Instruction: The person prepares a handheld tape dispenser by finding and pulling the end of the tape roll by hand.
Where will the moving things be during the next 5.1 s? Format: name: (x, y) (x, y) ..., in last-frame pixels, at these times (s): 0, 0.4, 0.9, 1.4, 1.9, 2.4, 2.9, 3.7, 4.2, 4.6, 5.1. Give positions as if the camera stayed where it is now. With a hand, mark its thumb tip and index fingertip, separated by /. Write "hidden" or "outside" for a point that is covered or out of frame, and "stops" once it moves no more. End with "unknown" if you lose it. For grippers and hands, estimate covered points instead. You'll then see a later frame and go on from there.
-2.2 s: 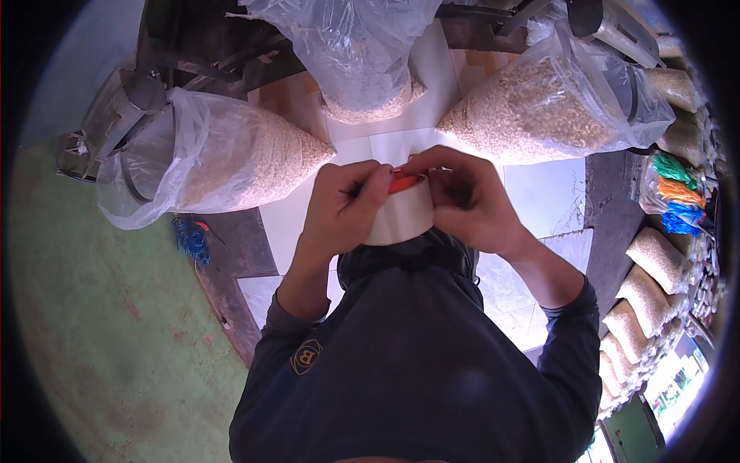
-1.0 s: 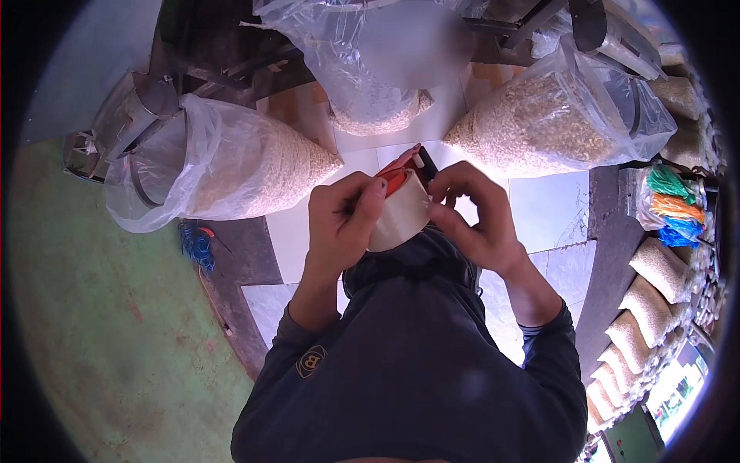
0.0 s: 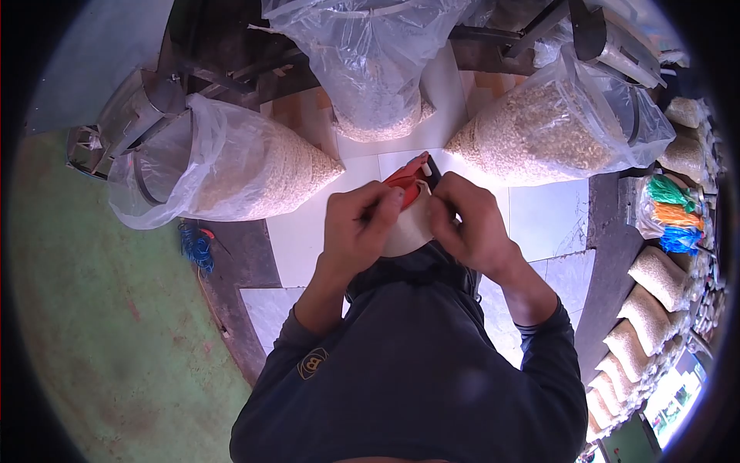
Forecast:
red tape dispenser with tape roll: (408, 210) (401, 205) (371, 181) (396, 155) (392, 155) (399, 151) (404, 152) (410, 154) (414, 172) (409, 181) (413, 198)
left hand: (397, 195)/(400, 200) (346, 182)/(362, 194) (302, 175)/(327, 178) (354, 206)/(359, 169) (376, 195)/(361, 154) (402, 193)/(373, 153) (428, 191)/(400, 160) (426, 185)/(400, 156) (426, 195)/(408, 165) (412, 204)/(395, 175) (407, 218)/(397, 192)
right hand: (435, 204)/(439, 205) (467, 197)/(466, 206) (522, 165)/(522, 156) (405, 232)/(420, 187) (491, 182)/(483, 178) (432, 205)/(441, 194) (446, 201)/(454, 194) (446, 202)/(453, 199) (467, 195)/(475, 190) (483, 212)/(475, 191) (467, 179)/(478, 173)

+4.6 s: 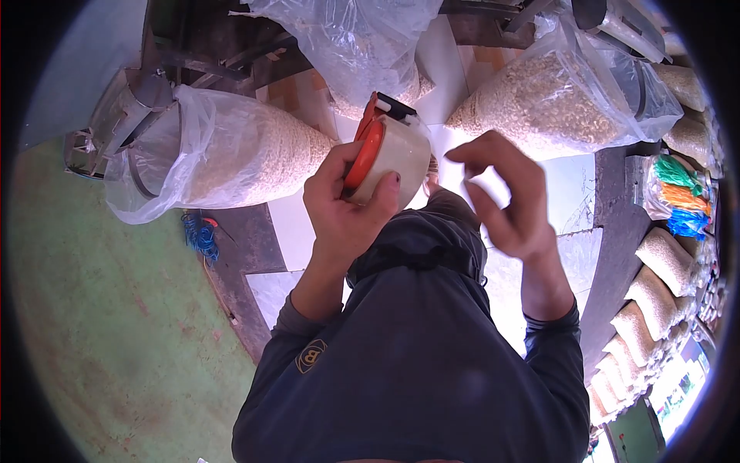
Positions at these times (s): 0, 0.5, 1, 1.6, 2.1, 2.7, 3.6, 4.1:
red tape dispenser with tape roll: (390, 153) (395, 171) (377, 175) (380, 191) (404, 194) (441, 193) (437, 215) (433, 231)
left hand: (394, 178)/(374, 147) (388, 193)/(377, 165) (357, 206)/(351, 171) (360, 218)/(358, 176) (365, 212)/(378, 177) (411, 189)/(427, 166) (436, 174)/(442, 181) (441, 186)/(439, 204)
right hand: (475, 184)/(463, 160) (455, 147)/(466, 140) (445, 158)/(428, 147) (426, 167)/(429, 168) (452, 165)/(452, 172) (503, 160)/(497, 120) (477, 228)/(471, 171) (473, 235)/(462, 195)

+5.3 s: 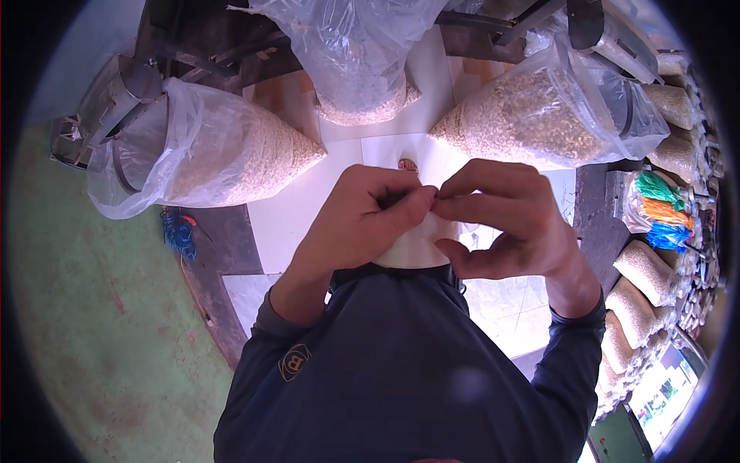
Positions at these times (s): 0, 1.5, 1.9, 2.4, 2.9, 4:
red tape dispenser with tape roll: (419, 235) (417, 231) (415, 236) (415, 240) (396, 203) (393, 168)
left hand: (429, 197)/(426, 207) (422, 188)/(420, 204) (424, 181)/(426, 194) (425, 185)/(426, 198) (379, 153)/(397, 168) (369, 191)/(372, 110)
right hand: (452, 240)/(447, 212) (447, 227)/(440, 201) (442, 235)/(436, 209) (446, 215)/(437, 210) (487, 228)/(475, 223) (430, 206)/(458, 140)

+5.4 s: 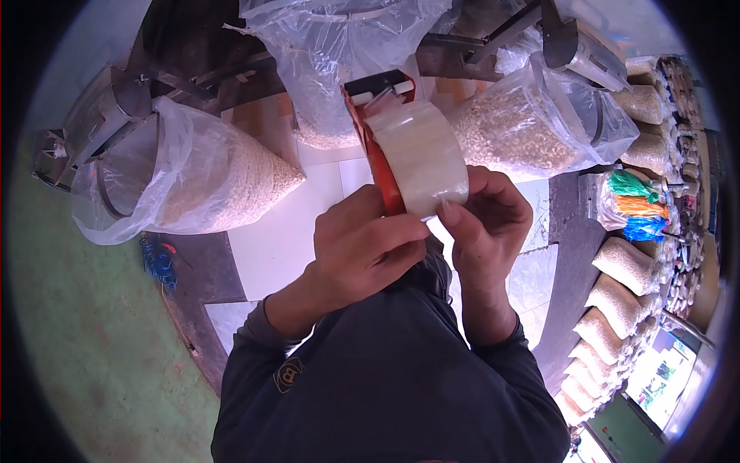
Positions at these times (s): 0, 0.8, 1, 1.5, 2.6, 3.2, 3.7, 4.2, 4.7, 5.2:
red tape dispenser with tape roll: (410, 150) (429, 146) (429, 158) (415, 158) (424, 185) (413, 174) (420, 196) (417, 202) (429, 231) (417, 244)
left hand: (418, 231)/(424, 215) (422, 214)/(436, 205) (412, 217)/(427, 205) (401, 218)/(423, 205) (400, 240)/(424, 225) (436, 224)/(426, 210) (429, 245)/(412, 226) (420, 252)/(393, 230) (422, 281)/(397, 256) (418, 287)/(386, 248)
right hand: (439, 209)/(455, 178) (470, 169)/(471, 165) (483, 189)/(508, 148) (452, 186)/(463, 172) (470, 195)/(480, 180) (454, 205)/(459, 192) (481, 168)/(483, 162) (448, 239)/(470, 209) (501, 162)/(495, 163) (438, 216)/(444, 213)

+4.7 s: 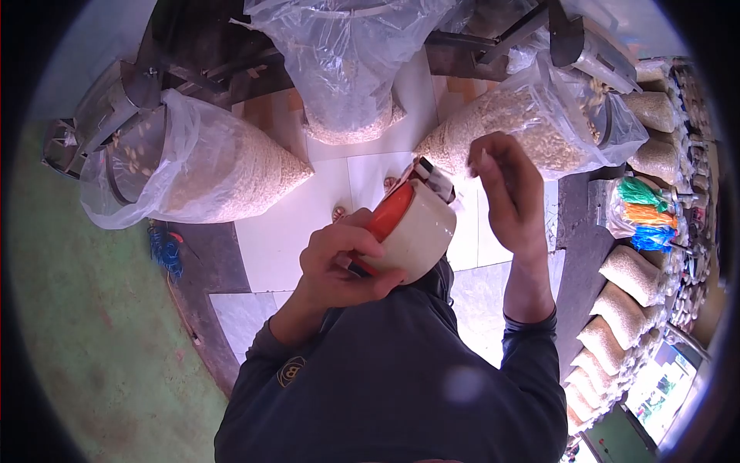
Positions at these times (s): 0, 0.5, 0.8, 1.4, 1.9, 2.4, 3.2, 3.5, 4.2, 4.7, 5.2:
red tape dispenser with tape roll: (410, 222) (398, 235) (378, 235) (353, 240) (295, 240) (295, 237) (219, 220) (238, 225) (320, 196) (321, 156) (341, 134)
piece of clear tape: hidden hidden hidden (448, 172) (522, 144) (547, 148) hidden hidden hidden hidden hidden
left hand: (404, 273)/(376, 245) (399, 278)/(365, 236) (357, 259)/(313, 215) (290, 283)/(269, 221) (213, 265)/(217, 220) (205, 258)/(215, 222) (159, 234)/(168, 210) (167, 223)/(179, 203) (315, 119)/(327, 124) (270, 199)/(289, 191) (327, 233)/(331, 230)
right hand: (490, 154)/(483, 155) (420, 206)/(430, 205) (426, 195)/(437, 200) (447, 156)/(460, 169) (525, 128)/(513, 150) (570, 135)/(545, 137) (457, 138)/(461, 148) (478, 99)/(482, 88) (353, 225)/(322, 196) (315, 196)/(311, 163) (336, 133)/(349, 137)

